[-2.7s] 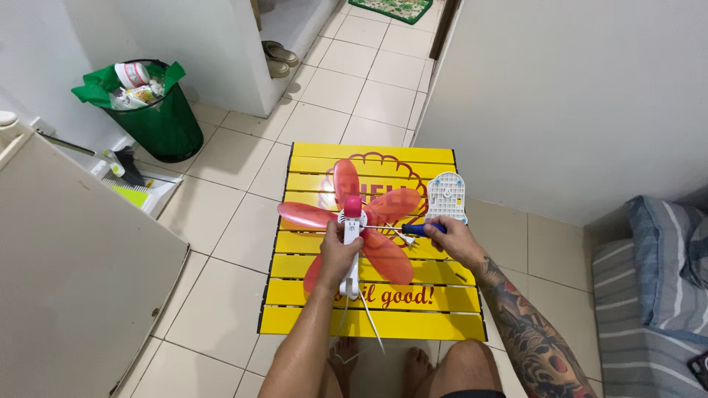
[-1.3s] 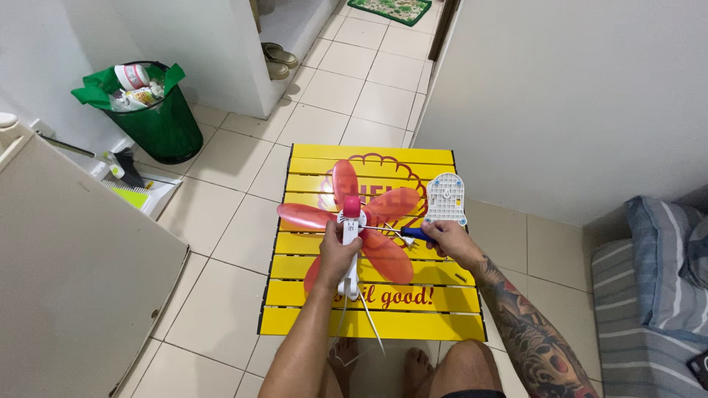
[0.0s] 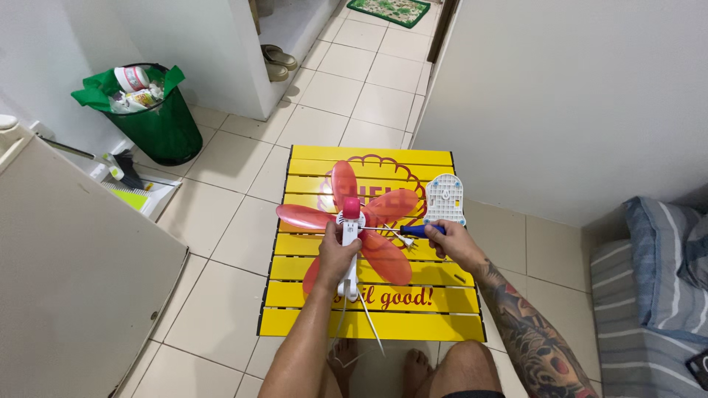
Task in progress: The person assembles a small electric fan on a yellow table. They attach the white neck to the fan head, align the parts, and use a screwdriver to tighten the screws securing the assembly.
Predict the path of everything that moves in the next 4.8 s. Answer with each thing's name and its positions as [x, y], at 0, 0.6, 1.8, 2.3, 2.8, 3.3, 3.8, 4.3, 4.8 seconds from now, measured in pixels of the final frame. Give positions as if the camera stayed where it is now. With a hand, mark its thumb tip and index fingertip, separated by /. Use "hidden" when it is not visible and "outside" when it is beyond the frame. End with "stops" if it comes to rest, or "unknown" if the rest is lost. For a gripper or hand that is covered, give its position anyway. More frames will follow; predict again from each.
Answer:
right hand: [427, 228]/[426, 235] [415, 238]/[415, 225] [410, 249]/[412, 231] [411, 237]/[412, 241] [411, 240]/[412, 225] [412, 248]/[417, 233] [417, 230]/[418, 239] [425, 229]/[424, 236] [426, 230]/[426, 234]

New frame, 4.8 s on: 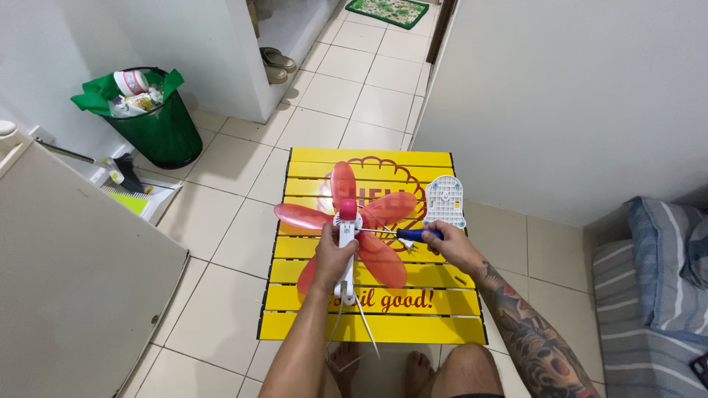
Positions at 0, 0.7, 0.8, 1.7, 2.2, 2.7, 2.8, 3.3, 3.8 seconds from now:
small white fan with pink blades: [347, 224] [349, 221] [350, 221] [355, 207] [350, 203] [360, 212] [359, 216] [350, 219] [356, 221]
blue-handled screwdriver: [403, 233] [416, 225] [412, 229] [416, 247] [415, 251] [390, 254] [388, 258] [382, 274] [383, 280]
left hand: [355, 242]/[345, 231] [358, 235]/[359, 248] [359, 234]/[361, 248] [366, 243]/[361, 226] [362, 240]/[357, 226] [375, 249]/[363, 221] [370, 238]/[369, 220] [303, 219]/[341, 218] [300, 220]/[345, 227]
right hand: [424, 233]/[425, 236] [439, 240]/[432, 241] [426, 252]/[423, 243] [409, 269]/[410, 261] [402, 272]/[406, 269] [372, 280]/[378, 266] [370, 284]/[376, 271] [386, 294]/[396, 271] [392, 307]/[394, 277]

